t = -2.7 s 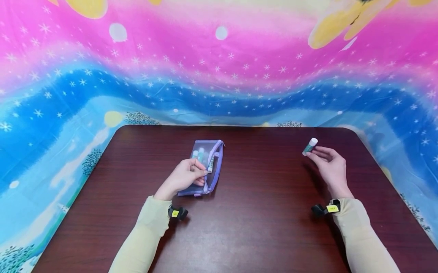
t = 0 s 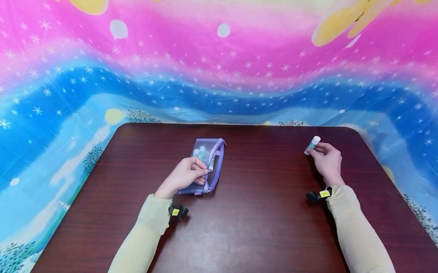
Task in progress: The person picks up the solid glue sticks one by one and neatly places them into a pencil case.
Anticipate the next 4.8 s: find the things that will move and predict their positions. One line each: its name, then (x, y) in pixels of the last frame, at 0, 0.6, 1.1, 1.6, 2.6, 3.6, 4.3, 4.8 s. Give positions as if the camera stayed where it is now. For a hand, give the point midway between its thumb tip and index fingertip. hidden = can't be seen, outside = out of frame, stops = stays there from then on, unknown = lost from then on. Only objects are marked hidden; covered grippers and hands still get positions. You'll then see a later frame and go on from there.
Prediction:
green and white glue stick: (312, 146) (307, 143) (302, 142) (294, 141) (274, 141) (255, 143) (238, 151) (228, 157)
right hand: (314, 146) (309, 144) (304, 143) (296, 141) (276, 142) (257, 144) (240, 152) (230, 157)

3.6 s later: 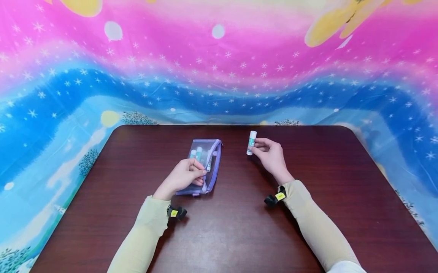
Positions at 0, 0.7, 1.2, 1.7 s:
green and white glue stick: (251, 143) (234, 151) (224, 157) hidden
right hand: (254, 144) (237, 152) (227, 157) unknown

